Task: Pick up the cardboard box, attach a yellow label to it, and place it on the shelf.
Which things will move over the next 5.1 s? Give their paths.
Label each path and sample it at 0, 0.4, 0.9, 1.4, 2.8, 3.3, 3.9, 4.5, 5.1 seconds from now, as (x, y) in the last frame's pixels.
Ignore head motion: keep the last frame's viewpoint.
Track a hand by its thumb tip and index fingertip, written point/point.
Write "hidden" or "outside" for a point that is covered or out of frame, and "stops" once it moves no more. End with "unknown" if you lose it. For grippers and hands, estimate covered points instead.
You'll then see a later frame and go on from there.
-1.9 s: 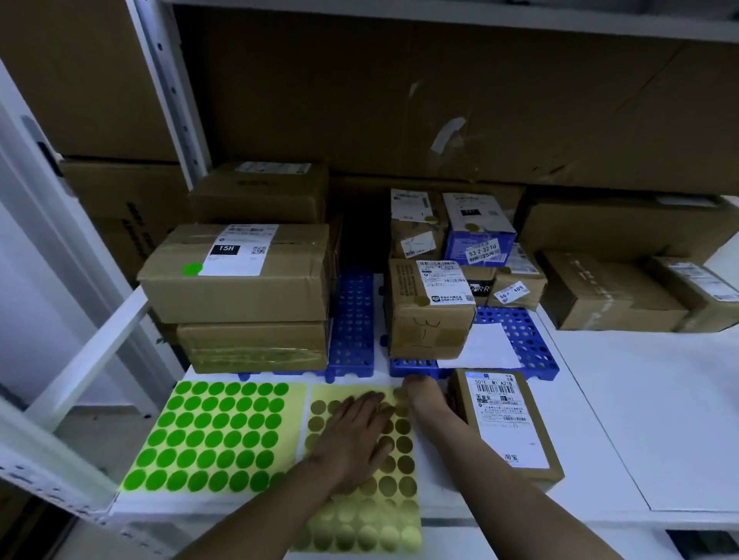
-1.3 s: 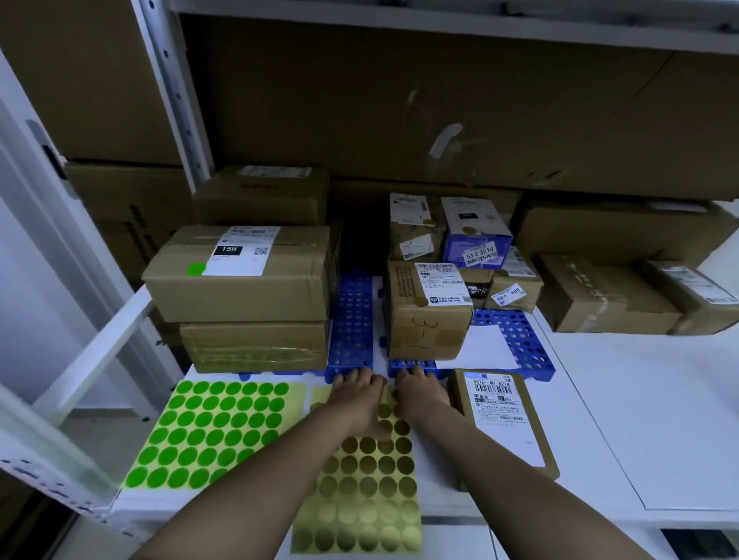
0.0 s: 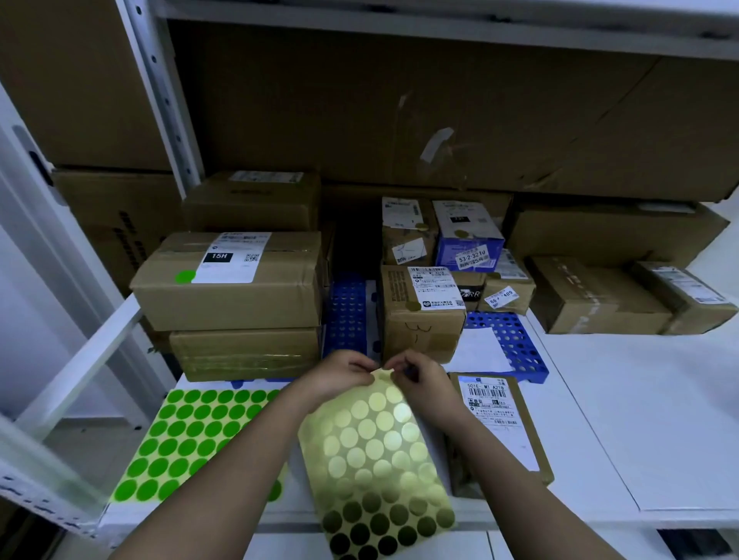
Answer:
sheet of round yellow-gold stickers: (374, 464) (377, 463) (375, 462) (373, 463) (345, 458) stops
round yellow-gold sticker: (386, 375) (385, 374) (377, 371) (384, 368) (429, 358) (495, 426) (529, 455) (526, 461) (526, 459)
left hand: (373, 376)/(381, 366) (372, 379)/(381, 361) (369, 375)/(374, 356) (371, 373)/(375, 356) (410, 357)/(419, 367) (489, 419)/(493, 423) (527, 438)/(525, 445) (532, 439)/(516, 437) (530, 449)/(496, 406)
right hand: (393, 371)/(384, 370) (377, 383)/(385, 371) (377, 374)/(382, 370) (388, 370)/(385, 373) (436, 361)/(436, 360) (512, 433)/(515, 431) (545, 450)/(550, 456) (537, 459)/(555, 466) (535, 448)/(537, 420)

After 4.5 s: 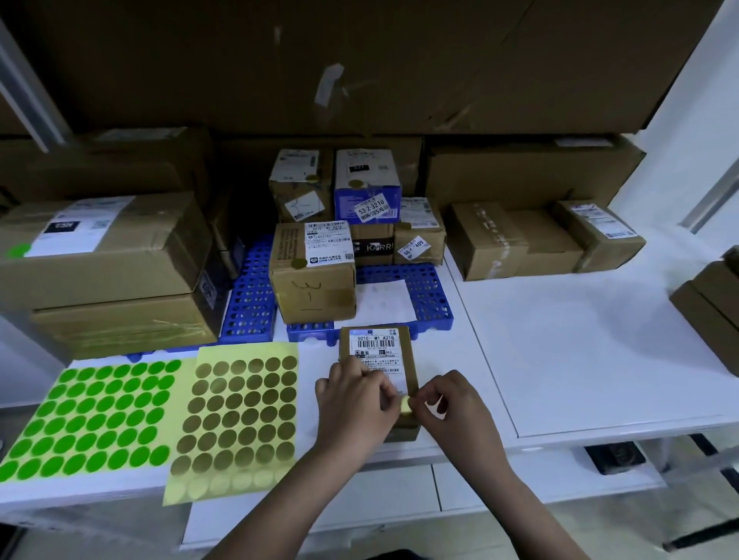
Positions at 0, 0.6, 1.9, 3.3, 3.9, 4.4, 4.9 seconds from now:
small cardboard box with large white shipping label: (380, 379) (380, 379) (379, 383) (449, 210) (432, 201) (429, 198) (427, 196)
round yellow-gold sticker: (405, 404) (407, 403) (405, 405) (475, 204) (455, 196) (452, 194) hidden
left hand: (402, 383)/(392, 383) (399, 393)/(379, 355) (353, 367)/(334, 341) (446, 214)/(431, 226) (437, 226)/(422, 223) (437, 220)/(428, 221) (433, 218)/(423, 221)
right hand: (410, 401)/(419, 407) (409, 392)/(418, 365) (431, 368)/(413, 368) (488, 197)/(472, 211) (461, 191)/(456, 206) (448, 191)/(451, 206) (445, 187)/(450, 202)

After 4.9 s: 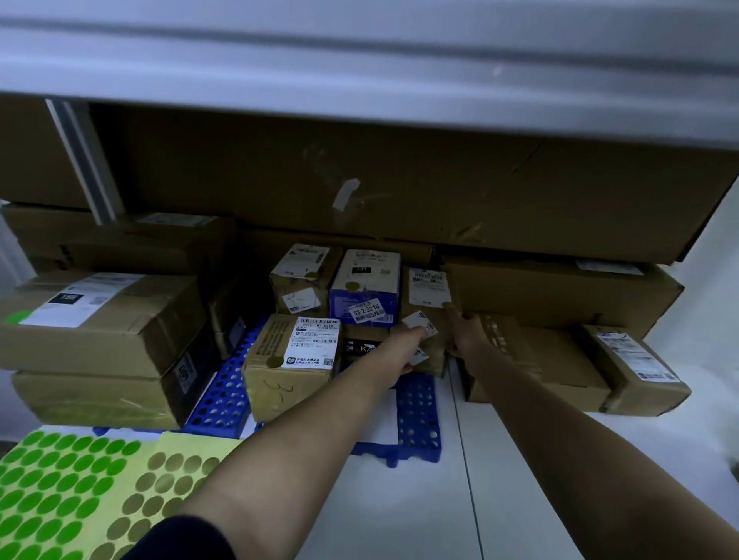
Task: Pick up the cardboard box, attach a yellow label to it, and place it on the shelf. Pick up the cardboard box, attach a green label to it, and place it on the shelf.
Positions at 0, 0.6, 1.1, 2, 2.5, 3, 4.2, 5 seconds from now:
flat cardboard box with wraparound white label: hidden hidden outside outside outside outside (351, 319) (304, 323)
left hand: (425, 333)/(417, 332) (398, 325)/(397, 337) (469, 357)/(482, 366) outside outside outside (347, 295)/(343, 286) (309, 323)/(309, 308)
right hand: (444, 300)/(453, 313) (467, 320)/(469, 325) (534, 356)/(520, 358) outside outside outside (389, 296)/(380, 312) (412, 319)/(444, 307)

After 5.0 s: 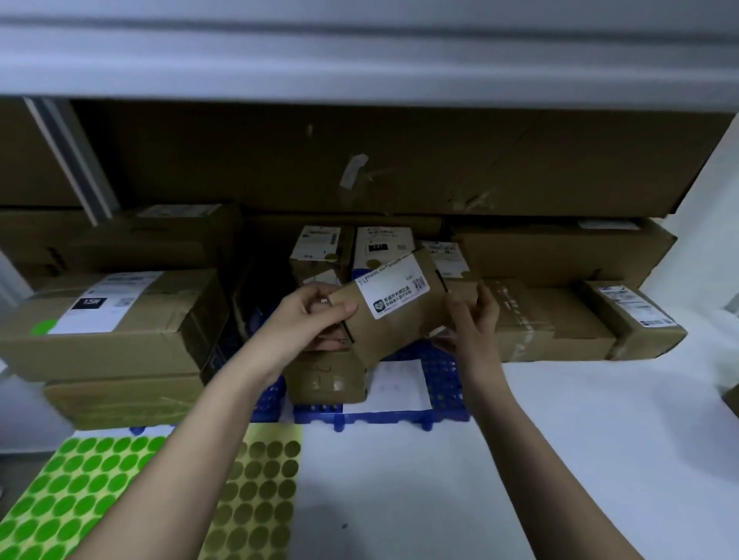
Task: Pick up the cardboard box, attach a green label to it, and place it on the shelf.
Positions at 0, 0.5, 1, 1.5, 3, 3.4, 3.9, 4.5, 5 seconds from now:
flat cardboard box with wraparound white label: (390, 305) (395, 306) (390, 323) (389, 326) (382, 333) (374, 355) (373, 376) (373, 470) (377, 482)
left hand: (356, 304)/(350, 290) (363, 311)/(364, 260) (328, 285)/(364, 263) (335, 305)/(334, 256) (313, 304)/(345, 312) (301, 287)/(346, 305) (311, 346)/(317, 338) (332, 455)/(323, 430) (339, 467)/(327, 442)
right hand: (454, 291)/(478, 276) (460, 284)/(437, 275) (454, 305)/(431, 290) (465, 334)/(458, 269) (442, 306)/(403, 312) (429, 324)/(417, 303) (423, 337)/(429, 330) (403, 448)/(416, 440) (397, 465)/(419, 463)

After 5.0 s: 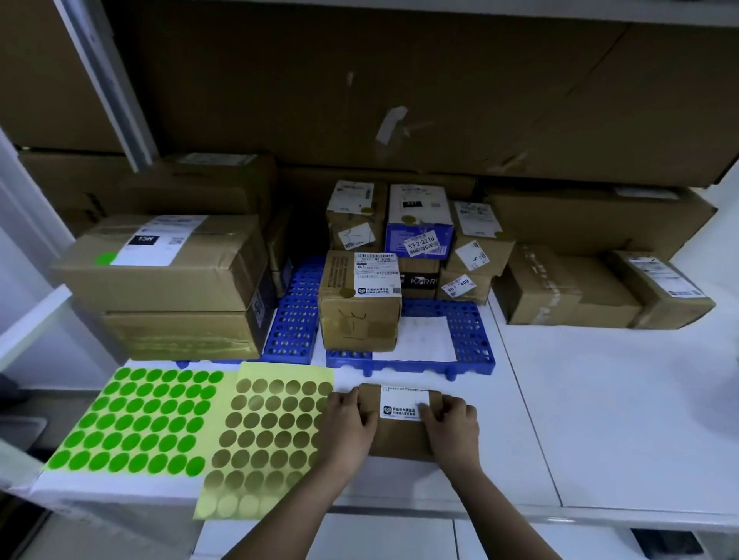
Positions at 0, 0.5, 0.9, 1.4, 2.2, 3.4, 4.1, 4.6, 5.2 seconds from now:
round green sticker: (195, 465) (195, 465) (195, 465) (195, 465) (195, 465) (185, 434) (177, 440) (193, 433) (197, 423)
left hand: (369, 402)/(357, 381) (367, 404)/(356, 375) (263, 371)/(267, 372) (171, 413)/(176, 411) (147, 436)/(149, 429) (177, 440)/(170, 441) (175, 438)/(174, 443) (163, 459)/(169, 463) (169, 432)/(165, 432)
right hand: (421, 405)/(441, 405) (423, 395)/(447, 379) (333, 363)/(328, 361) (178, 469)/(189, 414) (179, 518)/(180, 469) (173, 437)/(180, 423) (173, 434)/(178, 431) (184, 430)/(187, 430) (197, 416)/(190, 419)

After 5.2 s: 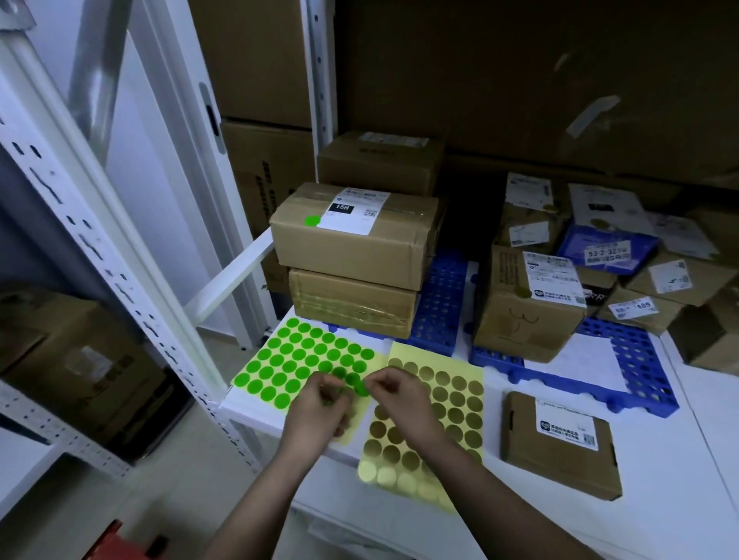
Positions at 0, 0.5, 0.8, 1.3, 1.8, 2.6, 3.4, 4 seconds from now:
flat cardboard box with wraparound white label: (560, 443) (560, 443) (560, 443) (560, 443) (560, 443) (560, 443) (597, 438) (648, 320)
round green sticker: (363, 388) (510, 399) (565, 418) (598, 446) (607, 447) (596, 447) (637, 451) (701, 332)
left hand: (347, 390)/(343, 389) (488, 401)/(486, 404) (534, 406)/(534, 413) (559, 424)/(549, 426) (568, 424)/(550, 415) (560, 430)/(538, 388) (575, 438)/(545, 391) (607, 342)/(603, 270)
right hand: (366, 382)/(362, 383) (503, 404)/(498, 400) (567, 421)/(568, 412) (611, 468)/(592, 433) (594, 474)/(582, 448) (577, 430)/(605, 407) (632, 441)/(646, 424) (704, 323)/(700, 314)

